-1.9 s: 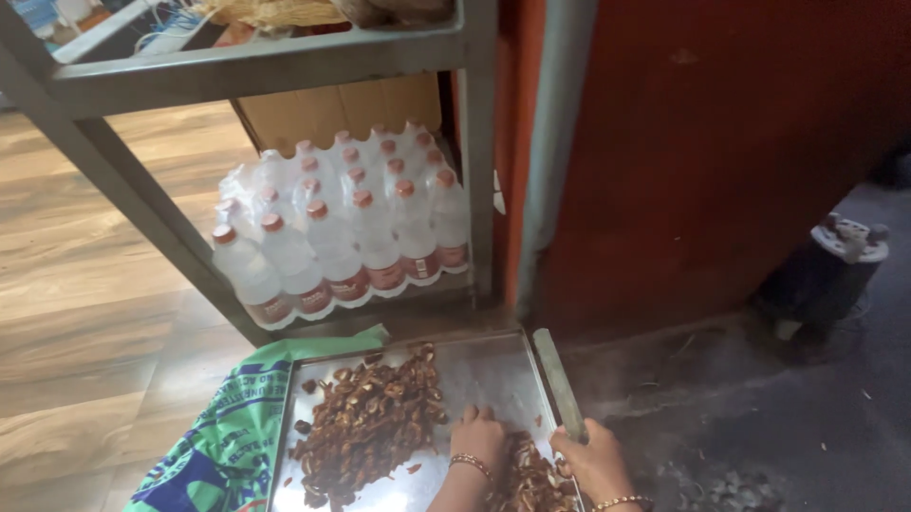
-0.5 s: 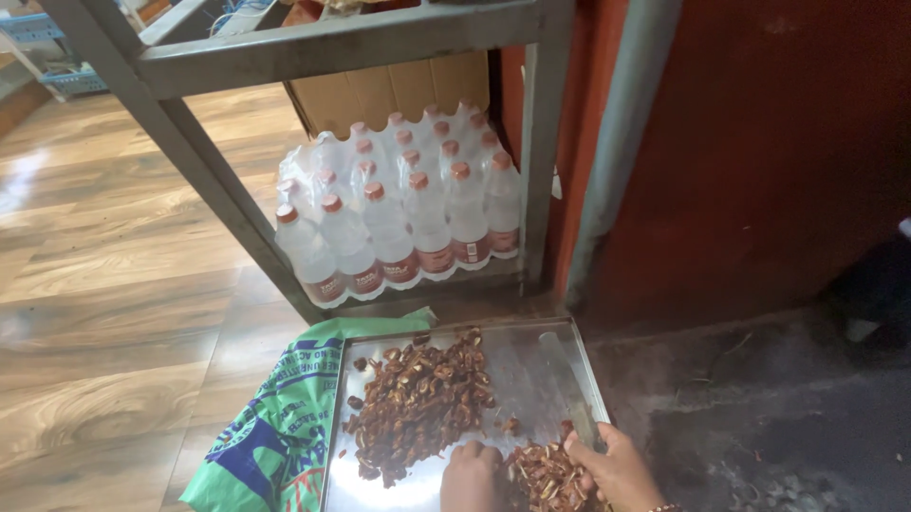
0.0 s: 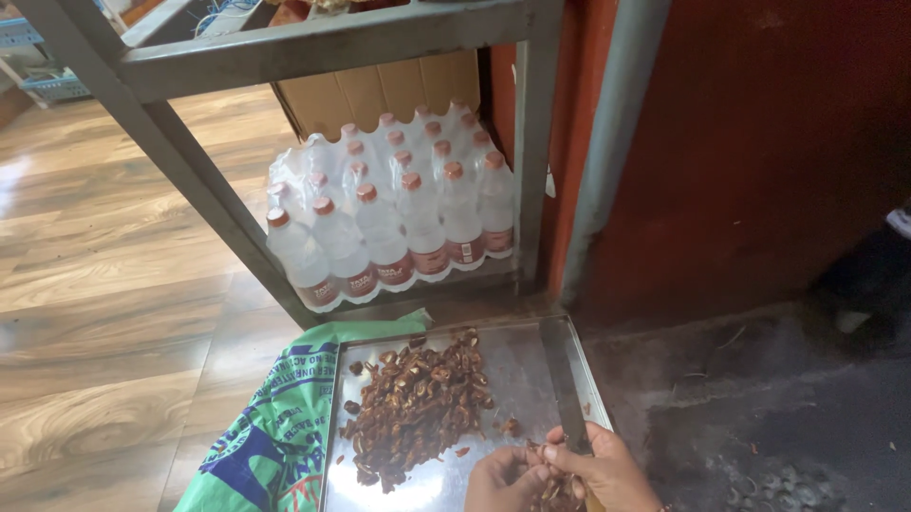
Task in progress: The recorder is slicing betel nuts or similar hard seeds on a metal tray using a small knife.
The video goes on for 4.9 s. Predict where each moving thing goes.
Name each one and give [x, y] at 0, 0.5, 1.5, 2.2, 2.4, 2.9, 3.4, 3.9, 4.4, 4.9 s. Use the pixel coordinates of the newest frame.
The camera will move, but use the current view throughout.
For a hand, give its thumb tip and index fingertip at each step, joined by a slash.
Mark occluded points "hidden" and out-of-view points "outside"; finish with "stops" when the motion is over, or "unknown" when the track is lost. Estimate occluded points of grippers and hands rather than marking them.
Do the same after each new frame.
long knife with yellow handle: [571, 412] [582, 415] [590, 419] [591, 413] [587, 415] [583, 414] [600, 412] [595, 408] [581, 405] [586, 405]
small brown nut piece: [510, 427] [510, 427] [510, 427] [510, 427] [515, 428] [527, 432] [563, 438] [560, 438] [555, 446] [560, 451]
left hand: [541, 470]/[541, 464] [537, 467]/[539, 459] [569, 500]/[560, 472] [510, 472]/[514, 443] [514, 470]/[522, 426] [526, 441]/[517, 416] [541, 459]/[525, 418] [553, 447]/[556, 437] [553, 452]/[557, 455] [552, 457]/[567, 453]
right hand: [552, 451]/[553, 441] [562, 448]/[561, 435] [586, 468]/[595, 452] [585, 442]/[595, 445] [584, 446]/[593, 444] [576, 443]/[579, 439] [577, 432]/[576, 426] [570, 438]/[572, 423] [561, 454]/[567, 425] [569, 455]/[568, 419]

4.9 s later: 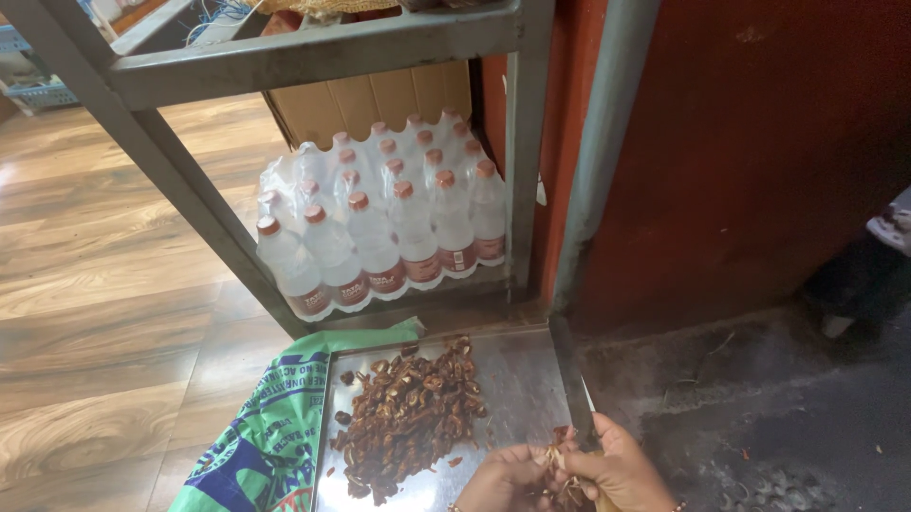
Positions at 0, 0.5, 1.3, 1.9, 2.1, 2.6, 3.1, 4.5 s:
long knife with yellow handle: [578, 410] [580, 415] [601, 416] [568, 427] [574, 420] [572, 418] [581, 410] [567, 417]
left hand: [544, 462]/[560, 458] [517, 480]/[522, 476] [545, 495]/[538, 492] [547, 460]/[546, 454] [547, 459]/[544, 452] [545, 459]/[541, 459] [543, 456]/[541, 450] [535, 457]/[534, 454]
right hand: [561, 460]/[560, 424] [570, 464]/[568, 438] [578, 444]/[584, 430] [555, 473]/[557, 448] [555, 468]/[557, 435] [551, 458]/[554, 435] [553, 452]/[578, 416] [549, 454]/[548, 420]

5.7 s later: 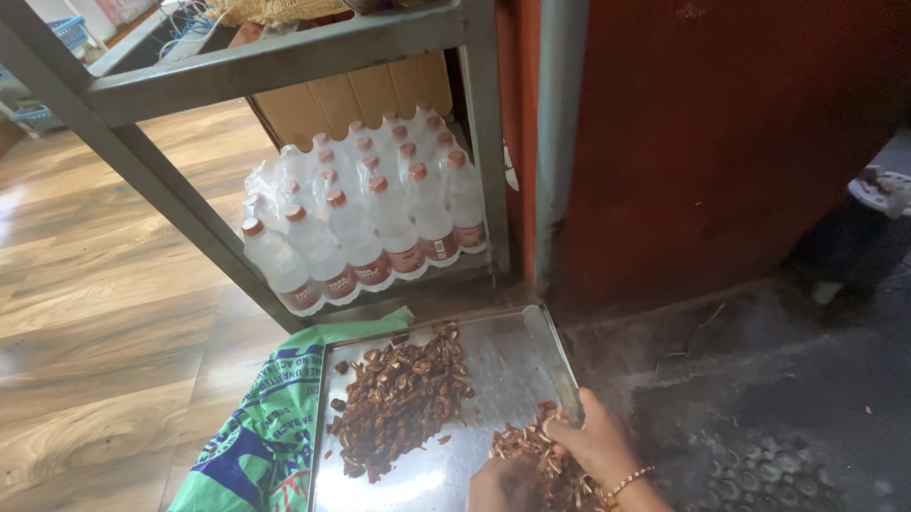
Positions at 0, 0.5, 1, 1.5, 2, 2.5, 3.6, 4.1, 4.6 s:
long knife with yellow handle: [567, 390] [573, 391] [569, 390] [537, 408] [553, 399] [545, 397] [564, 392] [543, 402] [552, 392]
left hand: [529, 479]/[528, 460] [536, 473]/[536, 462] [482, 421]/[510, 429] [454, 413]/[497, 407] [512, 443]/[515, 437] [509, 441]/[514, 435] [495, 436]/[500, 430] [502, 437]/[506, 431] [519, 439]/[514, 428]
right hand: [548, 425]/[561, 413] [559, 423]/[572, 411] [549, 422]/[562, 415] [518, 456]/[526, 419] [530, 439]/[538, 416] [522, 439]/[533, 415] [543, 427]/[549, 414] [524, 443]/[534, 423] [532, 437]/[538, 415]

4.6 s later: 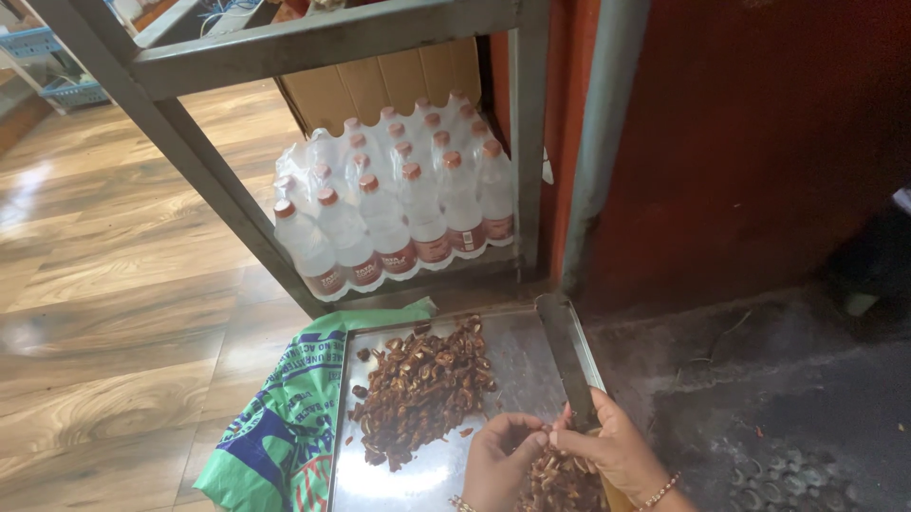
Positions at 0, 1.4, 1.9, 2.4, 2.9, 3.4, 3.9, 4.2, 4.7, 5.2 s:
long knife with yellow handle: [578, 393] [562, 402] [558, 405] [558, 406] [589, 395] [589, 397] [568, 408] [577, 397] [569, 400] [586, 395]
left hand: [541, 438]/[536, 426] [536, 451]/[536, 448] [531, 458]/[531, 457] [549, 450]/[554, 447] [547, 458]/[544, 459] [545, 473]/[555, 454] [560, 470]/[564, 449] [542, 446]/[539, 437] [531, 434]/[539, 440] [512, 455]/[515, 443]
right hand: [556, 437]/[563, 415] [548, 455]/[548, 412] [557, 457]/[556, 415] [553, 452]/[560, 430] [580, 428]/[587, 411] [589, 434]/[601, 420] [575, 453]/[578, 412] [556, 447]/[566, 412] [549, 443]/[555, 419] [568, 428]/[583, 417]

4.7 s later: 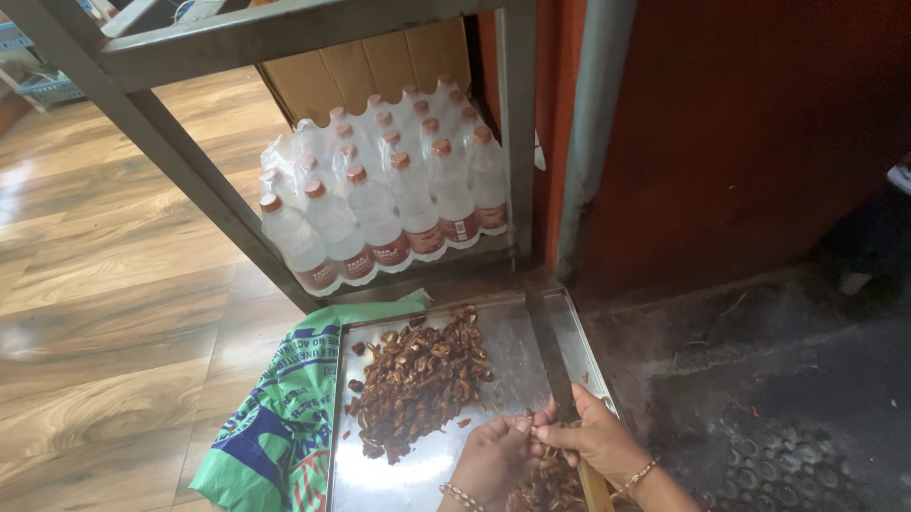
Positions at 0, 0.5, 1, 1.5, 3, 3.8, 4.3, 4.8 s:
long knife with yellow handle: [561, 387] [578, 381] [582, 381] [583, 381] [582, 380] [582, 382] [590, 379] [599, 375]
left hand: [524, 422]/[532, 427] [506, 443]/[509, 432] [535, 448]/[539, 439] [509, 432]/[502, 423] [488, 434]/[488, 397] [490, 434]/[495, 423] [497, 444]/[494, 428] [571, 455]/[572, 444]
right hand: [541, 431]/[547, 407] [561, 415]/[576, 403] [567, 411]/[583, 404] [573, 404]/[590, 402] [575, 407]/[591, 402] [574, 408]/[588, 404] [581, 406]/[597, 404] [590, 397]/[611, 402]

